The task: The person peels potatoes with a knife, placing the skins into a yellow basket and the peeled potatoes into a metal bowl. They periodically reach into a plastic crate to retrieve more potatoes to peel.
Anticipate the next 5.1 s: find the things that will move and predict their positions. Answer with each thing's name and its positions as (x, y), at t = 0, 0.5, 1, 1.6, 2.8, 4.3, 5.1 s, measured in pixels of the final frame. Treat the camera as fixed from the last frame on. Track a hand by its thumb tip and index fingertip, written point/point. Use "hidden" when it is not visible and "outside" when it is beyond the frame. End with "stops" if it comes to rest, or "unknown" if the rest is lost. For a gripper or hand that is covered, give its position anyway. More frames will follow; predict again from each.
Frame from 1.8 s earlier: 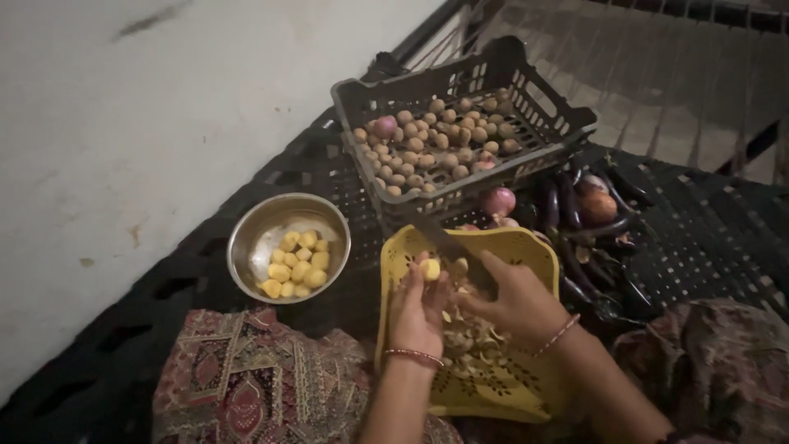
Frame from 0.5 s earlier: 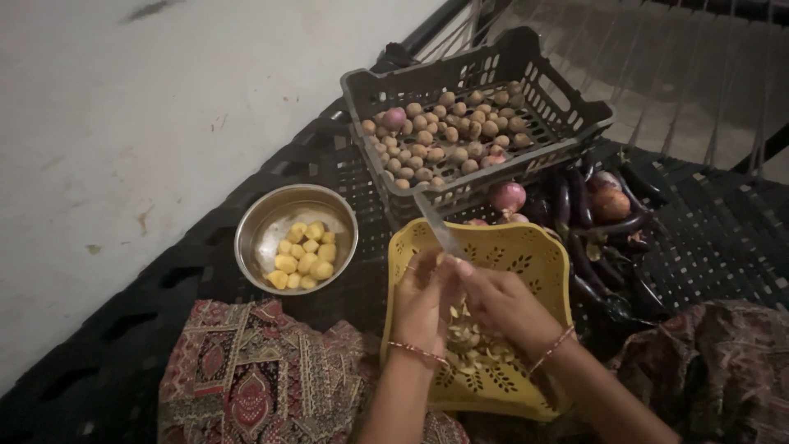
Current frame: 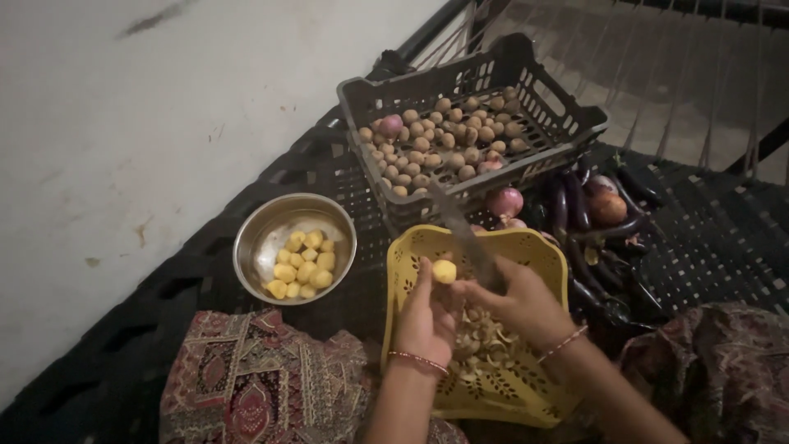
kitchen knife: (472, 249) (457, 250) (448, 257) (462, 200) (432, 148) (433, 168) (466, 266)
left hand: (419, 263)/(444, 261) (437, 268)/(455, 272) (437, 263)/(436, 267) (341, 224)/(303, 218) (428, 184)/(413, 162) (415, 212)/(412, 196) (437, 280)/(462, 287)
right hand: (459, 288)/(473, 274) (459, 275)/(462, 287) (459, 275)/(457, 292) (465, 241)/(476, 212) (429, 169)/(441, 163) (432, 194)/(445, 193) (457, 282)/(458, 297)

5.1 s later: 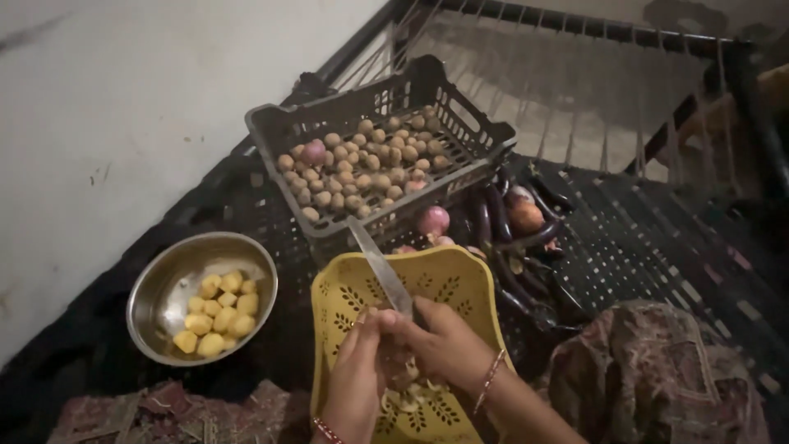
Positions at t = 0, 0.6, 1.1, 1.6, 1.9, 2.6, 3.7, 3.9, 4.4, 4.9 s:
kitchen knife: (397, 295) (383, 299) (399, 288) (393, 273) (400, 270) (401, 278) (402, 269) (394, 281) (404, 264) (389, 269)
small potato: hidden hidden (384, 316) (392, 307) (393, 304) (390, 292) (394, 307) (389, 309) (394, 301) (382, 302)
left hand: (368, 314)/(397, 316) (370, 322)/(381, 310) (368, 312)/(401, 314) (366, 301)/(408, 294) (376, 298)/(399, 285) (373, 296)/(398, 285) (374, 293)/(408, 312) (370, 296)/(404, 306) (377, 297)/(407, 301) (362, 299)/(390, 306)
right hand: (388, 315)/(393, 330) (386, 320)/(398, 330) (394, 309)/(388, 328) (412, 296)/(390, 310) (400, 302)/(397, 308) (424, 284)/(432, 336) (411, 301)/(404, 311) (404, 302)/(399, 317) (414, 300)/(409, 317) (407, 293)/(407, 315)

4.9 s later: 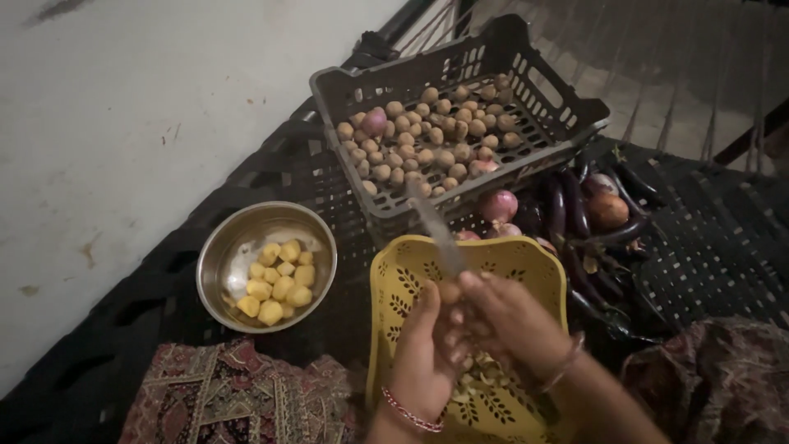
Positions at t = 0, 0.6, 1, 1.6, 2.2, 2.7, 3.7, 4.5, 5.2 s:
kitchen knife: (452, 258) (451, 266) (464, 248) (447, 252) (442, 249) (438, 248) (452, 260) (441, 246) (440, 247)
small potato: (448, 292) (450, 299) (459, 280) hidden hidden hidden (448, 278) (440, 279) (440, 279)
left hand: (427, 287)/(455, 297) (440, 291)/(461, 294) (445, 276)/(469, 281) (436, 274)/(460, 283) (428, 266)/(457, 270) (431, 267)/(455, 274) (435, 265)/(449, 265) (425, 272)/(438, 270) (425, 272)/(442, 285)
right hand: (471, 284)/(467, 307) (461, 293)/(472, 297) (476, 274)/(468, 302) (460, 271)/(454, 300) (458, 263)/(452, 298) (450, 274)/(462, 288) (465, 257)/(468, 303) (446, 281)/(454, 282) (443, 280)/(454, 291)

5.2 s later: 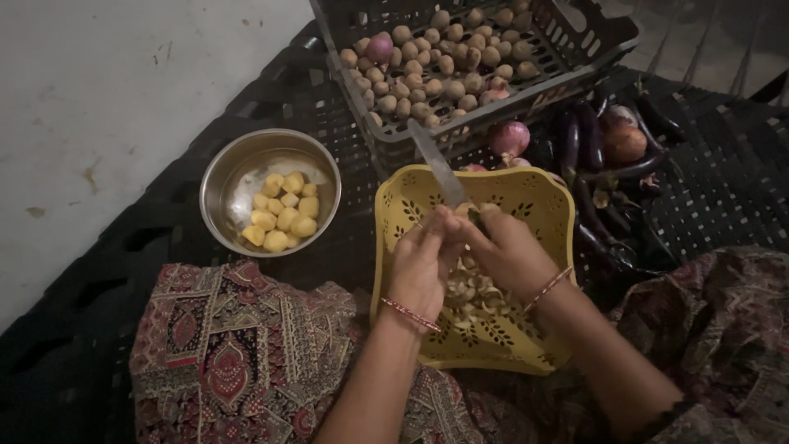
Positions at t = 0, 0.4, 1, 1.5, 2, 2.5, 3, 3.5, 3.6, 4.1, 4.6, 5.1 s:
kitchen knife: (452, 190) (441, 201) (446, 206) (450, 210) (444, 211) (467, 198) (450, 198) (461, 189) (453, 194) (460, 202) (455, 190) (450, 198)
small potato: (452, 221) (445, 217) (435, 212) hidden hidden hidden hidden hidden hidden hidden hidden hidden
left hand: (437, 213)/(454, 226) (439, 214)/(445, 214) (415, 204)/(427, 202) (415, 200)/(447, 235) (426, 214)/(449, 204) (444, 208)/(465, 240) (431, 209)/(466, 224) (447, 207)/(467, 212) (438, 212)/(457, 212) (442, 222)/(463, 225) (447, 203)/(464, 216) (444, 212)/(456, 214)
right hand: (455, 222)/(466, 235) (456, 216)/(452, 252) (480, 202)/(493, 250) (447, 227)/(454, 254) (444, 240)/(456, 242) (472, 223)/(457, 239) (460, 220)/(461, 239) (462, 213)/(454, 231) (461, 218)/(457, 234) (470, 221)/(461, 248) (469, 211)/(456, 239) (459, 219)/(448, 245)

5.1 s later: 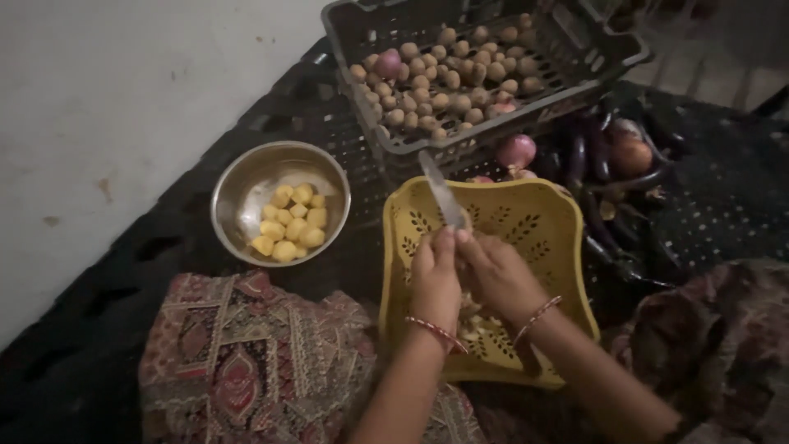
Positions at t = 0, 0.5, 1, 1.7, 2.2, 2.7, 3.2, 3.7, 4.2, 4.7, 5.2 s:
kitchen knife: (452, 215) (481, 232) (486, 219) (481, 215) (476, 208) (456, 209) (473, 201) (475, 202) (465, 198) (479, 210) (459, 208)
small potato: hidden (442, 245) (458, 247) (471, 235) (468, 231) (460, 235) (469, 225) (466, 224) (451, 221) (469, 231) (458, 232)
left hand: (446, 228)/(458, 230) (434, 226)/(449, 244) (454, 242)/(466, 231) (458, 236)/(467, 223) (456, 232)/(466, 218) (447, 230)/(463, 221) (464, 225)/(472, 215) (460, 224)/(474, 216) (442, 223)/(451, 209) (459, 233)/(470, 223) (444, 229)/(451, 223)
right hand: (462, 235)/(451, 262) (482, 273)/(490, 247) (479, 250)/(503, 238) (476, 236)/(478, 239) (474, 233)/(476, 243) (470, 227)/(462, 253) (484, 222)/(487, 259) (481, 225)/(470, 244) (480, 225)/(481, 251) (477, 236)/(488, 241) (470, 232)/(481, 250)

